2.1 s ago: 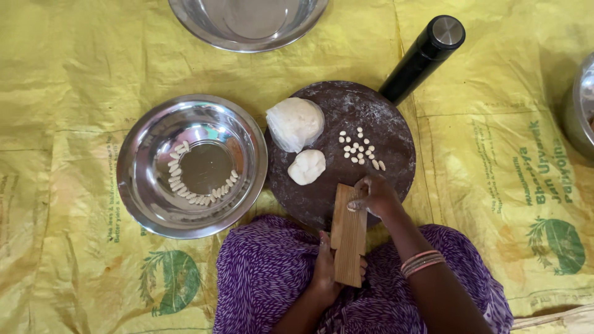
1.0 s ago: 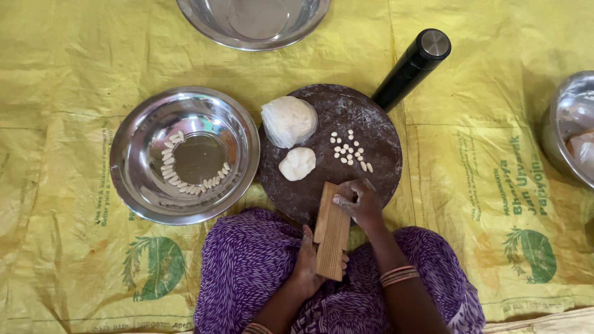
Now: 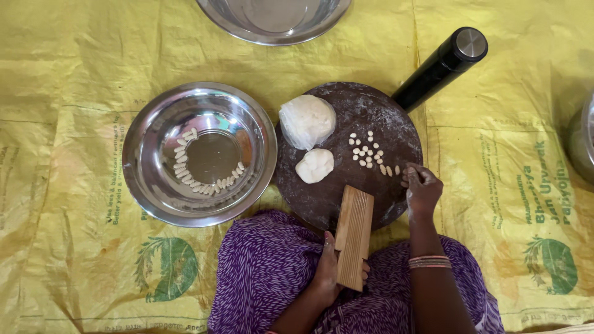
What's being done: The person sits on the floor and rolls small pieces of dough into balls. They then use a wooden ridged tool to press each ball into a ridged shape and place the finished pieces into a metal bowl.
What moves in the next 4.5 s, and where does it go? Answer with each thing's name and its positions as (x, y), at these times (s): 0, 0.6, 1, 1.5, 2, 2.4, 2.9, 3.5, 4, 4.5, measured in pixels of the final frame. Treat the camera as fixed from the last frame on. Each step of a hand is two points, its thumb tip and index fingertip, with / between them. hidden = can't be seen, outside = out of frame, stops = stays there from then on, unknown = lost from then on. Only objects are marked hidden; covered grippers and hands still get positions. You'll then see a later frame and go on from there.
small dough piece: (380, 161) (378, 163) (361, 210) (361, 212) (361, 210) (359, 206) (357, 200) (361, 192) (384, 181) (388, 164)
right hand: (407, 168)/(406, 165) (372, 170)/(377, 169) (362, 213)/(364, 209) (358, 215)/(360, 207) (357, 213)/(369, 195) (355, 208)/(367, 190) (357, 197)/(365, 192) (363, 192)/(368, 187) (384, 181)/(383, 175) (385, 166)/(398, 154)

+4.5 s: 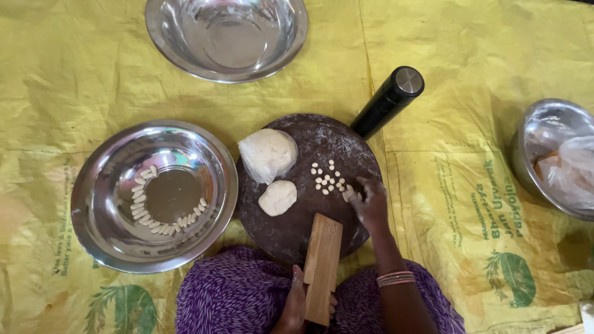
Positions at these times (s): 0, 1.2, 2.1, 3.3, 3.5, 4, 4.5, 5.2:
small dough piece: hidden (349, 229) (331, 237) (326, 220) (326, 222) (361, 201) hidden hidden
right hand: (348, 193)/(359, 181) (351, 233)/(352, 228) (329, 240)/(342, 220) (333, 213)/(333, 212) (327, 228)/(330, 218) (354, 198)/(355, 192) (346, 184)/(349, 181) (341, 188)/(343, 183)

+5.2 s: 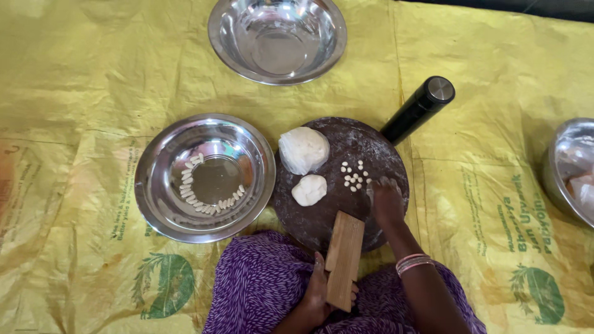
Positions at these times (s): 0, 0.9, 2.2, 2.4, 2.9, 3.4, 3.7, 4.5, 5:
ridged wooden board: (344, 261) (347, 258) (345, 260) (347, 260) (346, 258) (336, 255) (340, 249) (335, 247) (329, 247)
small dough piece: (369, 181) (354, 234) (351, 225) (353, 224) (354, 223) (347, 213) (369, 208) hidden hidden
left hand: (314, 251)/(352, 274) (316, 249)/(356, 270) (316, 250)/(353, 273) (316, 250)/(355, 274) (317, 248)/(355, 271) (312, 245)/(345, 263) (317, 247)/(348, 263) (321, 253)/(343, 264) (311, 248)/(339, 264)
right hand: (368, 190)/(371, 186) (351, 237)/(354, 231) (349, 224)/(358, 218) (352, 221)/(358, 217) (355, 227)/(361, 219) (347, 213)/(351, 210) (369, 203)/(365, 205) (374, 202)/(373, 196) (359, 214)/(349, 199)

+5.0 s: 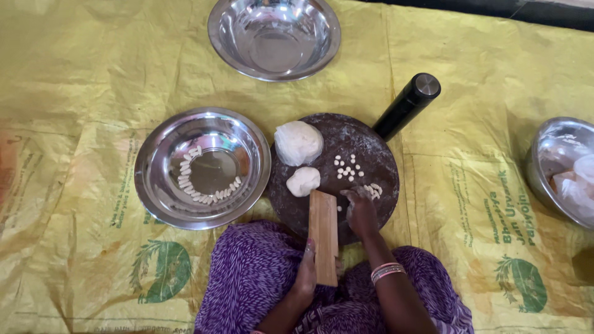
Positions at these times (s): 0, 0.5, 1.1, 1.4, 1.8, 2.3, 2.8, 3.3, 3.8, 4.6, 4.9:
ridged wooden board: (323, 238) (317, 235) (329, 245) (329, 244) (329, 243) (327, 242) (330, 243) (329, 242) (325, 239) (333, 248) (331, 245)
small dough piece: (339, 209) (343, 214) (334, 227) (332, 228) (330, 227) (328, 222) (333, 212) (334, 207) (360, 193) stops
small dough piece: hidden hidden hidden hidden hidden hidden hidden (351, 177) (351, 177) (356, 190) (342, 223)
left hand: (306, 238)/(333, 254) (298, 238)/(329, 247) (306, 237)/(340, 255) (306, 236)/(339, 253) (311, 236)/(338, 253) (312, 236)/(336, 258) (310, 238)/(340, 258) (313, 236)/(339, 256) (305, 236)/(336, 252) (321, 241)/(344, 262) (313, 238)/(340, 258)
right hand: (352, 206)/(342, 192) (345, 220)/(339, 213) (333, 228)/(334, 222) (331, 230)/(332, 224) (328, 229)/(336, 217) (326, 221)/(336, 204) (332, 212)/(339, 200) (333, 209)/(338, 203) (380, 199)/(380, 193) (354, 192)/(353, 188) (341, 224)/(341, 220)

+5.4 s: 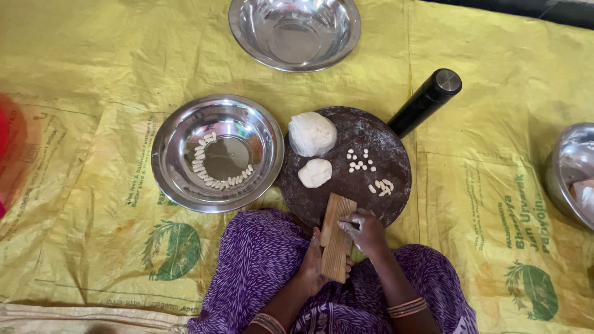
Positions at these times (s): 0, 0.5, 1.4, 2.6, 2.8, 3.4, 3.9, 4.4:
ridged wooden board: (338, 238) (337, 237) (336, 237) (339, 232) (342, 234) (332, 225) (343, 221) (343, 228)
small dough piece: (342, 223) (341, 221) (343, 209) (357, 193) (364, 184) hidden hidden hidden
left hand: (313, 228)/(346, 246) (317, 226)/(346, 248) (319, 226)/(345, 249) (337, 237)/(346, 250) (338, 237)/(347, 251) (312, 225)/(343, 240) (309, 225)/(349, 239) (319, 243)/(348, 244)
right hand: (340, 226)/(343, 220) (337, 222)/(349, 212) (343, 202)/(351, 201) (372, 201)/(369, 197) (375, 200)/(374, 195) (353, 197)/(355, 181) (356, 199)/(356, 192) (359, 205)/(359, 198)

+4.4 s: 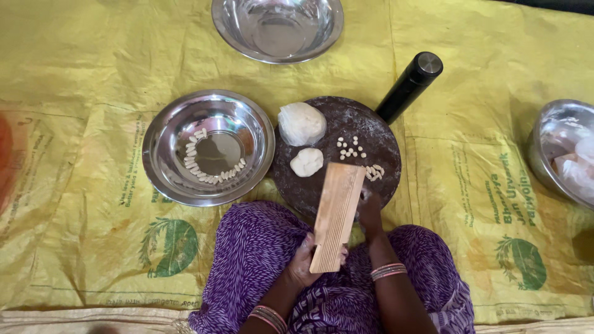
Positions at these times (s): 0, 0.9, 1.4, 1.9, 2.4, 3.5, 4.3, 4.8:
ridged wooden board: (336, 217) (325, 208) (328, 223) (334, 224) (336, 230) stops
small dough piece: hidden (343, 161) (345, 160) (361, 180) (344, 209) (337, 211) (338, 210) (338, 206)
left hand: (314, 232)/(342, 232) (332, 251)/(334, 222) (332, 252)/(340, 235) (337, 230)/(343, 239) (332, 227)/(345, 241) (333, 228)/(344, 241) (335, 232)/(343, 244) (336, 233)/(342, 244)
right hand: (351, 196)/(350, 189) (356, 173)/(356, 166) (343, 167)/(342, 158) (361, 181)/(360, 174) (343, 211)/(343, 205) (335, 212)/(339, 207) (335, 211)/(344, 189) (336, 203)/(343, 195)

